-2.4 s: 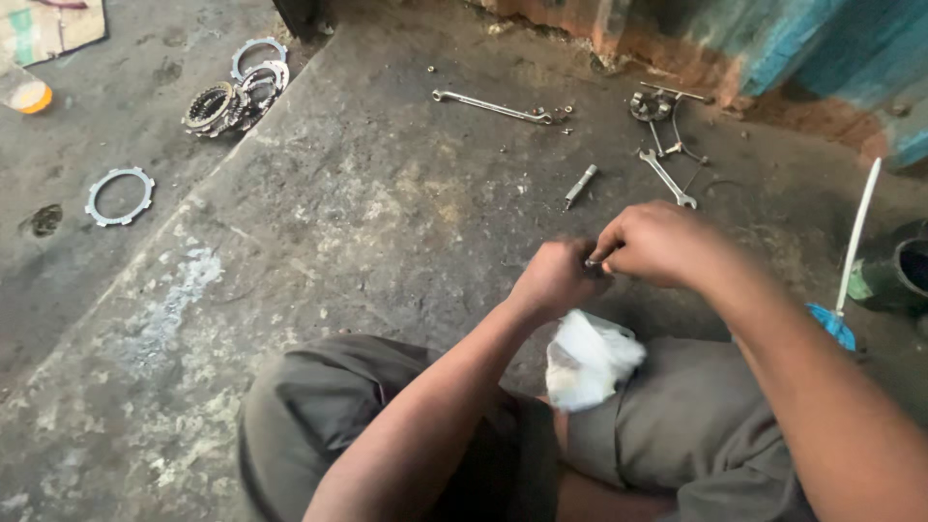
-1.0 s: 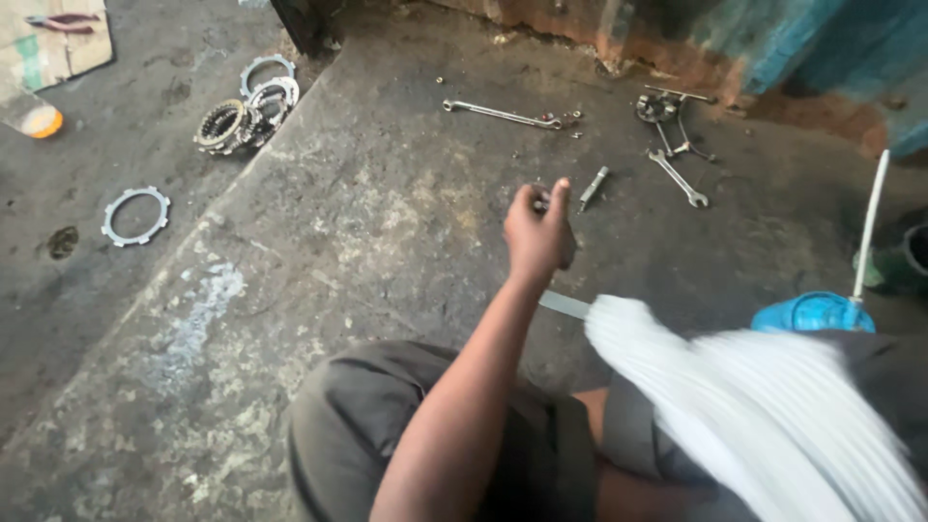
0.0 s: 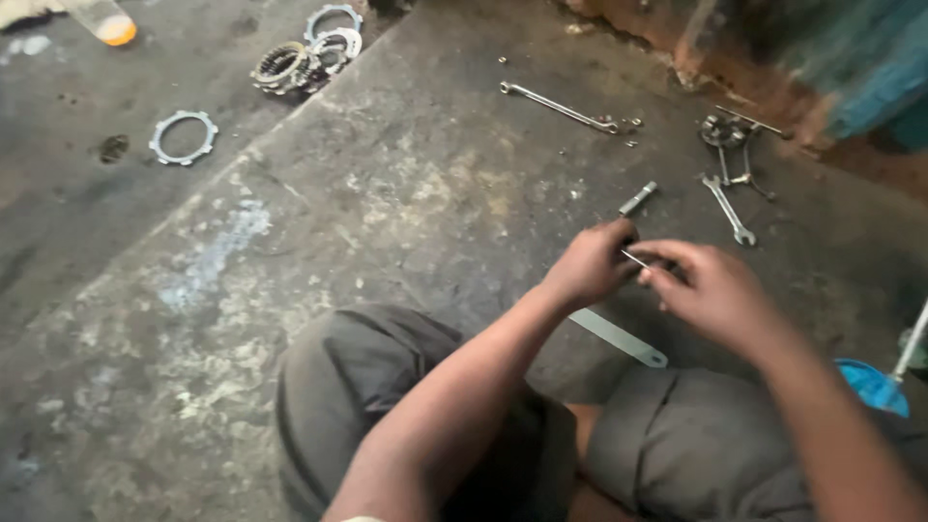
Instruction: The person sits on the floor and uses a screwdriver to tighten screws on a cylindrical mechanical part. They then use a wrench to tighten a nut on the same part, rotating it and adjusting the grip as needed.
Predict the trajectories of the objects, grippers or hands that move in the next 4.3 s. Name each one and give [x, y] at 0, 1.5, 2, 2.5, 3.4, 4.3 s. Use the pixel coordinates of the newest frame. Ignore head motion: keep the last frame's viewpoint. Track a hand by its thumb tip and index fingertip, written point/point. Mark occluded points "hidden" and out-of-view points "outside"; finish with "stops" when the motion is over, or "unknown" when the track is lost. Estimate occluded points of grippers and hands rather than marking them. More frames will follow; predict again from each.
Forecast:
cylindrical metal motor armature: [619, 254] [630, 299] [619, 255] [597, 250] [615, 236] [628, 244]
small green-handled screwdriver: [648, 267] [651, 309] [636, 252] [646, 234] [688, 229] [721, 242]
left hand: [639, 263]/[630, 243] [648, 326]/[642, 306] [639, 265]/[635, 243] [592, 197]/[608, 229] [599, 177]/[631, 188] [626, 172]/[659, 188]
right hand: [655, 279]/[641, 253] [653, 314]/[651, 321] [636, 254]/[637, 269] [648, 241]/[641, 244] [672, 237]/[667, 217] [701, 250]/[702, 238]

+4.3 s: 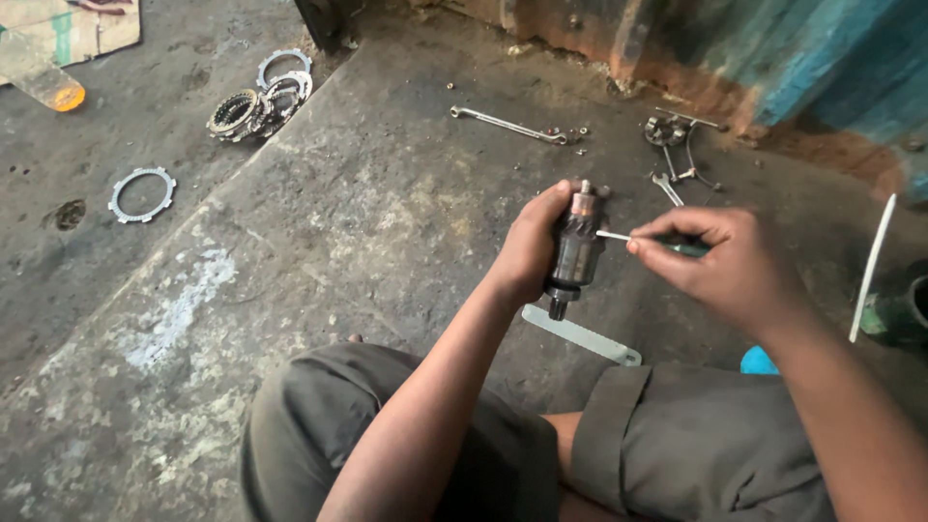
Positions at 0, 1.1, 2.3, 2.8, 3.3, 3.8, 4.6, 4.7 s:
cylindrical metal motor armature: [576, 252] [586, 254] [552, 244] [544, 236] stops
small green-handled screwdriver: [655, 241] [631, 270] [624, 229] [603, 267] [609, 252] [611, 250] [615, 247] [605, 257]
left hand: [562, 184]/[597, 195] [579, 206]/[609, 217] [532, 178]/[559, 194] [511, 162]/[547, 189] [503, 173]/[528, 188] [494, 172]/[517, 189] [499, 170]/[517, 190] [504, 171]/[522, 193]
right hand: [638, 250]/[638, 239] [643, 268]/[638, 276] [615, 233]/[611, 217] [589, 272]/[585, 256] [604, 257]/[599, 239] [694, 274]/[692, 258] [604, 259]/[598, 242] [595, 270]/[590, 250]

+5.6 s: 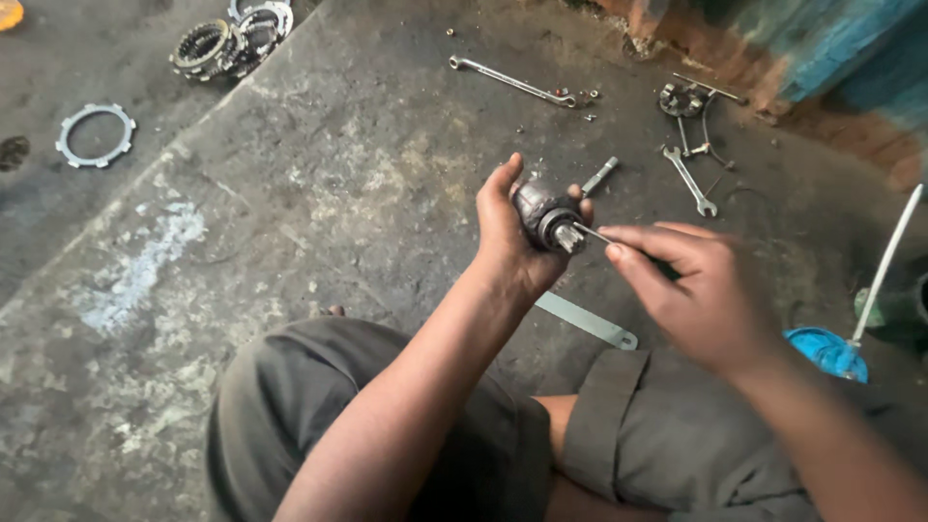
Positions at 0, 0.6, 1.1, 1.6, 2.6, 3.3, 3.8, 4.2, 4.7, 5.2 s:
cylindrical metal motor armature: [542, 210] [548, 214] [573, 245] [550, 218] [548, 217] [564, 208] [565, 187] [583, 233] [548, 214] [534, 192]
small green-handled screwdriver: [621, 248] [611, 245] [610, 287] [610, 244] [602, 244] [618, 250] [614, 247] [613, 273] [628, 269] [648, 320]
left hand: [509, 158]/[544, 180] [521, 169]/[547, 186] [578, 179]/[580, 208] [520, 184]/[558, 198] [523, 173]/[550, 192] [541, 155]/[536, 156] [544, 127]/[547, 122] [601, 169]/[608, 163] [528, 171]/[563, 183] [502, 152]/[532, 156]
right hand: [619, 256]/[610, 234] [615, 260]/[611, 244] [615, 293]/[606, 276] [621, 267]/[612, 236] [612, 278]/[604, 234] [624, 288]/[628, 252] [619, 285]/[622, 243] [627, 301]/[621, 266] [586, 289]/[594, 212] [626, 311]/[611, 297]

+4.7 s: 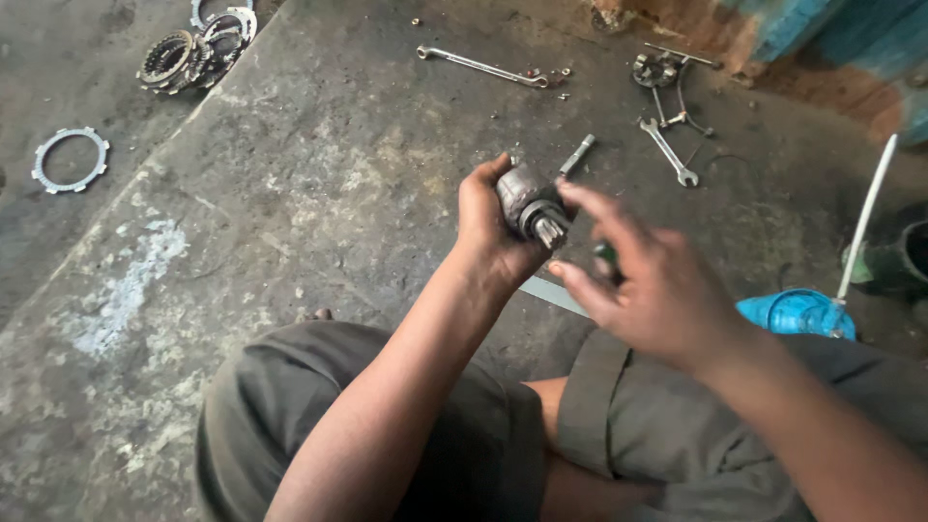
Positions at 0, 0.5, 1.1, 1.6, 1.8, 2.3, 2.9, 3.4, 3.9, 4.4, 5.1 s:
cylindrical metal motor armature: [528, 200] [509, 180] [520, 192] [502, 187] [503, 194] [504, 205] [488, 184] [501, 186] [515, 190] [526, 208] [513, 198]
small green-handled screwdriver: [603, 249] [625, 300] [584, 241] [591, 266] [586, 284] [602, 281] [623, 258] [596, 256] [591, 273] [594, 265] [590, 283]
left hand: [504, 159]/[540, 168] [473, 142]/[503, 143] [480, 155]/[528, 157] [446, 133]/[442, 115] [456, 134]/[456, 116] [459, 156]/[452, 145] [449, 134]/[472, 140] [460, 126]/[467, 123] [485, 133]/[483, 112] [502, 148]/[501, 122] [478, 138]/[481, 124]
right hand: [562, 273]/[564, 194] [603, 292]/[587, 279] [588, 264]/[572, 225] [600, 288]/[596, 268] [598, 296]/[584, 303] [636, 286]/[624, 287] [615, 278]/[583, 246] [608, 281]/[587, 267] [595, 293]/[583, 275] [605, 286]/[597, 275] [598, 312]/[585, 270]

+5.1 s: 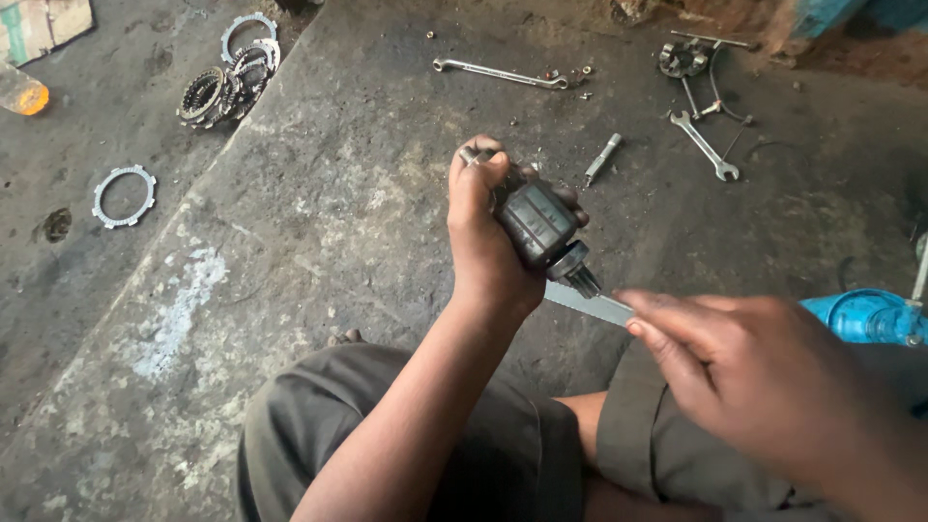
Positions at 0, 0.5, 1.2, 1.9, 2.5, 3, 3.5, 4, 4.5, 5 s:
cylindrical metal motor armature: [535, 222] [534, 222] [547, 230] [546, 233] [550, 226] [548, 226] [541, 222] [557, 209] [540, 205] [547, 212]
small green-handled screwdriver: [625, 307] [620, 304] [629, 305] [604, 296] [655, 280] [637, 296] [636, 278] [624, 295] [618, 329] [619, 321]
left hand: [494, 164]/[497, 146] [492, 162]/[493, 150] [510, 170]/[527, 175] [507, 176]/[508, 175] [505, 173]/[506, 175] [499, 176]/[503, 179] [489, 172]/[512, 179] [491, 154]/[542, 152] [477, 148]/[507, 148] [488, 152]/[511, 141]
right hand: [635, 340]/[618, 293] [628, 334]/[622, 295] [637, 329]/[627, 287] [617, 322]/[617, 303] [597, 316]/[618, 273] [600, 298]/[616, 279] [603, 276]/[621, 261] [631, 317]/[620, 317] [636, 356]/[599, 298] [637, 344]/[609, 299]

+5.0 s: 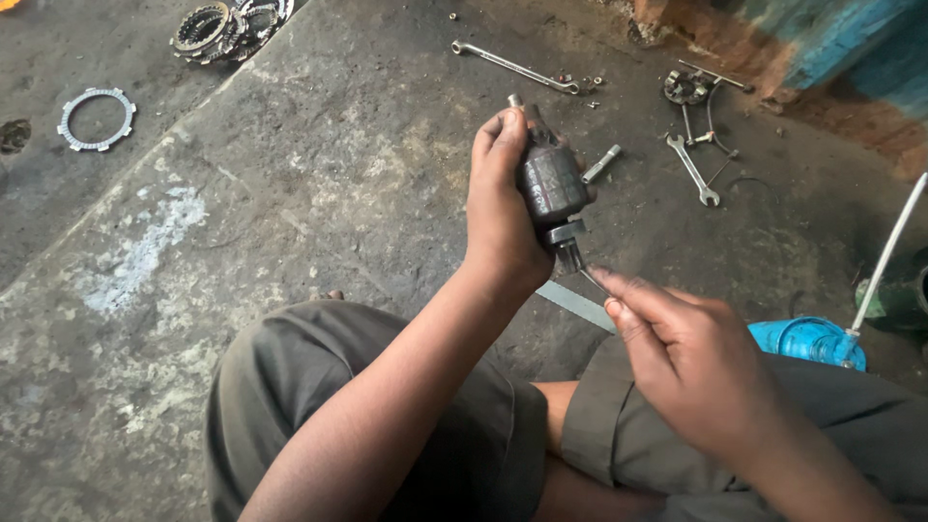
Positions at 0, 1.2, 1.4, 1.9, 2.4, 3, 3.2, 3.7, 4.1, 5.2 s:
cylindrical metal motor armature: [551, 184] [573, 201] [585, 208] [555, 184] [575, 206] [571, 210] [572, 218] [574, 228] [574, 227] [530, 226]
small green-handled screwdriver: [603, 290] [680, 208] [617, 199] [670, 191] [607, 204] [637, 222] [633, 224] [609, 214] [612, 211] hidden
left hand: [510, 115]/[527, 112] [544, 140]/[569, 165] [557, 142]/[588, 162] [521, 125]/[552, 140] [542, 135]/[567, 150] [536, 146]/[564, 164] [549, 146]/[573, 170] [601, 179]/[575, 170] [593, 186]/[574, 178] [567, 215]/[568, 227]
right hand: [617, 312]/[597, 271] [646, 203]/[655, 169] [637, 222]/[606, 176] [655, 205]/[655, 160] [629, 225]/[597, 193] [648, 238]/[622, 220] [631, 229]/[614, 210] [614, 241]/[610, 215] [621, 238]/[615, 216] [600, 304]/[580, 245]

